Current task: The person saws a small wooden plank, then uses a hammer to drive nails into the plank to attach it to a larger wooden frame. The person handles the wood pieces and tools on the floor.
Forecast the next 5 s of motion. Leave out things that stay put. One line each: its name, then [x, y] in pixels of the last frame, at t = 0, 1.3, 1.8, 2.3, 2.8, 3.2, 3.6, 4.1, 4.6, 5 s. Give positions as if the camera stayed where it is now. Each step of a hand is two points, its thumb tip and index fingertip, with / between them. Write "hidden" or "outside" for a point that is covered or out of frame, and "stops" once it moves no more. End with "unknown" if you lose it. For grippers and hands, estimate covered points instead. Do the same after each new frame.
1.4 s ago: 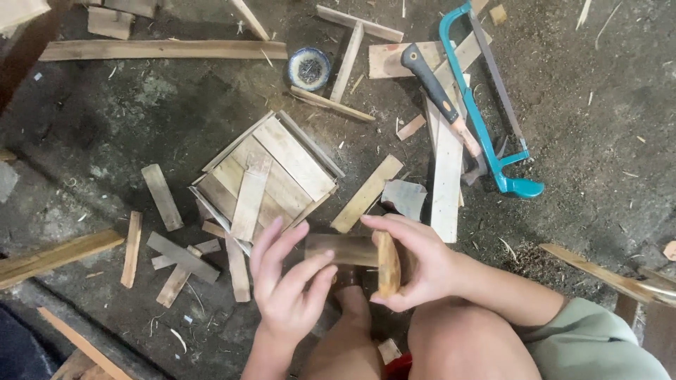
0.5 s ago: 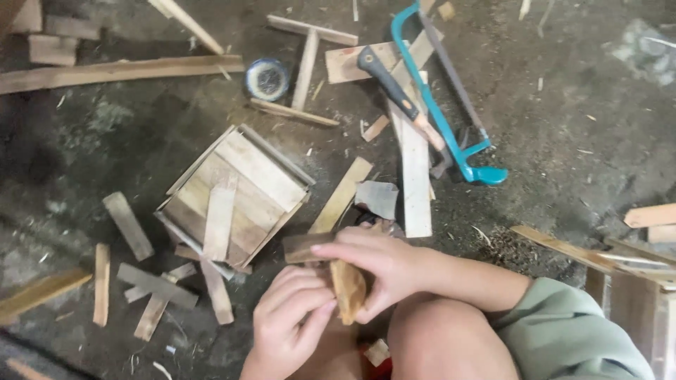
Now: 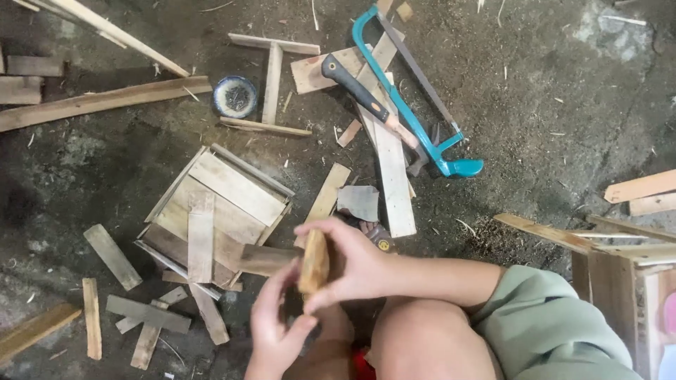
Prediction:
L-shaped piece of two joined wooden planks: [303, 264] [225, 265] [229, 263] [235, 262] [236, 261] [237, 267] [233, 262] [233, 266] [238, 264] [239, 264]
claw hammer with black grip: [377, 110] [373, 110] [373, 124] [452, 181] [475, 218] [497, 209] [457, 197] [350, 200] [328, 207] [333, 208]
left hand: [321, 313]/[294, 261] [256, 253]/[265, 223] [265, 241]/[268, 215] [281, 235]/[265, 213] [275, 236]/[257, 214] [275, 236]/[260, 215] [275, 236]/[256, 215] [264, 235]/[228, 223] stops
right hand: [314, 312]/[299, 231] [378, 91]/[385, 95] [377, 92]/[381, 110] [471, 180]/[455, 170] [503, 241]/[475, 214] [501, 229]/[516, 231] [471, 221]/[486, 229] [367, 224]/[379, 218] [339, 231]/[354, 222] [344, 235]/[359, 227]

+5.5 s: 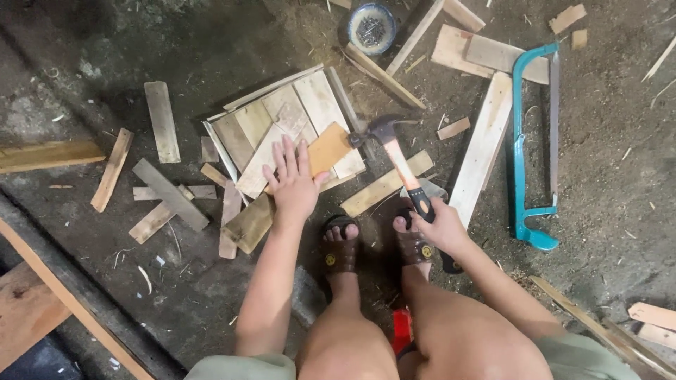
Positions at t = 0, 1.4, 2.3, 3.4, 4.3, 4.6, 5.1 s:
L-shaped piece of two joined wooden planks: [290, 186] [292, 187] [290, 187] [292, 187] [291, 187] [285, 181] [273, 174]
claw hammer with black grip: [413, 187] [414, 182] [408, 187] [426, 170] [444, 187] [463, 187] [465, 196]
left hand: [327, 170]/[302, 140] [326, 172]/[301, 141] [326, 171]/[301, 142] [326, 170]/[301, 140] [324, 184]/[309, 150] [309, 182]/[309, 157] [285, 175]/[292, 152]
right hand: [408, 218]/[423, 214] [407, 209]/[423, 207] [413, 220]/[425, 212] [426, 198]/[440, 200] [436, 210]/[445, 212] [442, 209]/[452, 215] [444, 216]/[452, 222]

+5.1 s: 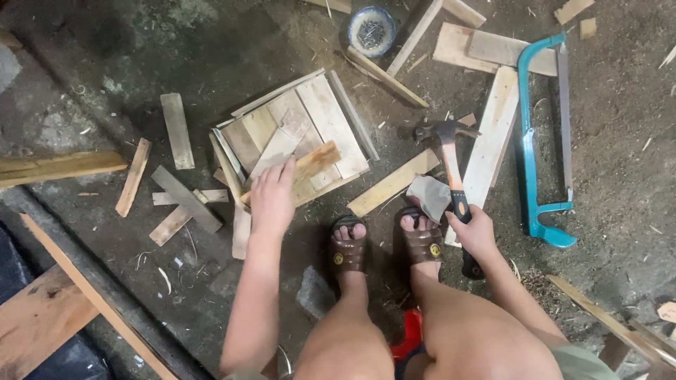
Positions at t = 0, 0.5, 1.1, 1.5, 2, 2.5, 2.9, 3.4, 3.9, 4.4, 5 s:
L-shaped piece of two joined wooden planks: [277, 177] [269, 196] [281, 217] [310, 229] [345, 246] [350, 250] [349, 248] [328, 245] [326, 241] [322, 236] [316, 238]
claw hammer with black grip: [456, 192] [456, 193] [452, 193] [443, 178] [443, 178] [443, 178] [443, 178] [443, 178] [443, 178] [443, 178] [461, 195]
left hand: [288, 179]/[294, 157] [299, 186]/[279, 168] [306, 204]/[273, 206] [339, 219]/[306, 219] [361, 236]/[328, 245] [368, 238]/[334, 251] [369, 241]/[339, 243] [370, 236]/[335, 232] [367, 229]/[330, 235] [365, 231]/[328, 230] [321, 225]/[294, 218]
right hand: [448, 216]/[457, 222] [449, 217]/[457, 223] [450, 217]/[466, 215] [439, 196]/[438, 182] [402, 216]/[393, 212] [400, 234]/[402, 221] [408, 222]/[406, 216] [406, 229]/[411, 213] [403, 216]/[407, 214] [391, 211]/[390, 196] [454, 195]/[465, 185]

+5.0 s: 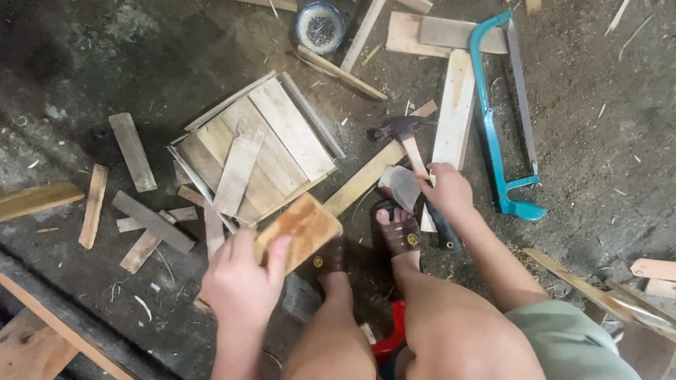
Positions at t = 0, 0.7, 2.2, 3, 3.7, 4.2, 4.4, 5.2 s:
L-shaped piece of two joined wooden planks: [277, 248] [281, 232] [314, 196] [313, 194] [317, 195] [317, 194] [318, 194] [318, 213]
claw hammer with black grip: [425, 182] [424, 185] [398, 173] [394, 166] [383, 173] [387, 169] [419, 157] [434, 173]
left hand: [280, 235]/[251, 231] [255, 213]/[256, 197] [339, 163]/[320, 121] [338, 164]/[317, 121] [337, 165]/[318, 122] [337, 165]/[318, 120] [336, 164]/[317, 119] [341, 168]/[309, 120]
right hand: [421, 181]/[430, 170] [417, 181]/[417, 174] [396, 184]/[400, 166] [394, 172]/[404, 176] [380, 179]/[383, 166] [382, 179]/[387, 164] [409, 164]/[420, 148] [428, 178]/[435, 166]

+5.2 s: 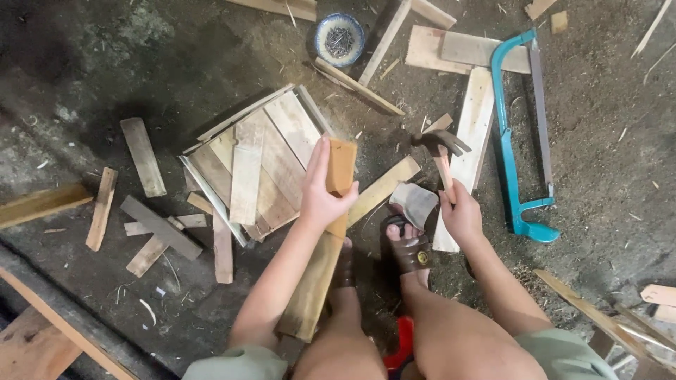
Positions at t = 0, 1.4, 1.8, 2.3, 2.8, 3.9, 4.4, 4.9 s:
L-shaped piece of two joined wooden planks: [331, 227] [324, 240] [335, 223] [341, 220] [343, 220] [295, 204] [314, 203] [315, 207]
claw hammer with black grip: [449, 190] [438, 194] [435, 194] [435, 194] [434, 195] [447, 202] [441, 207] [441, 208]
left hand: [356, 182]/[325, 133] [313, 177]/[330, 138] [340, 182]/[300, 131] [340, 176]/[297, 142] [349, 182]/[289, 138] [288, 167]/[285, 134] [303, 186]/[290, 159] [328, 203]/[295, 161]
right hand: [441, 193]/[449, 181] [439, 197]/[443, 185] [435, 197]/[441, 186] [435, 199]/[441, 187] [434, 199]/[442, 188] [439, 200]/[440, 205] [434, 205]/[437, 207] [434, 203]/[442, 204]

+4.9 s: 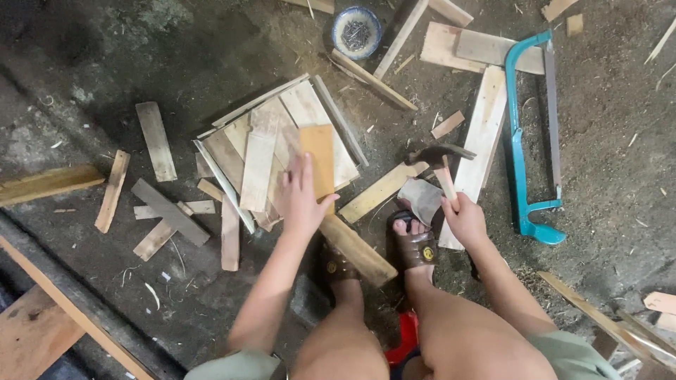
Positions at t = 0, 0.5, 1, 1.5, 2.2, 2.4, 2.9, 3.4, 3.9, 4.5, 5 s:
L-shaped piece of two joined wooden planks: [325, 198] [350, 198] [353, 212] [363, 221] [342, 206] [346, 211] [363, 223] [356, 205] [357, 218] [377, 241] [382, 246]
left hand: [338, 195]/[307, 151] [341, 187]/[318, 163] [329, 206]/[325, 198] [317, 250]/[337, 204] [299, 209]/[326, 204] [303, 192]/[326, 198] [327, 190]/[335, 201] [355, 219]/[369, 202] [353, 218]/[367, 190] [375, 251]/[377, 227] [374, 256]/[380, 238]
right hand: [443, 201]/[451, 203] [452, 199]/[470, 207] [400, 214]/[399, 213] [382, 220]/[381, 225] [381, 223]/[399, 186] [388, 230]/[397, 189] [405, 229]/[389, 205] [390, 229]/[395, 198] [401, 236]/[398, 201] [398, 238]/[402, 210] [401, 238]/[405, 211]

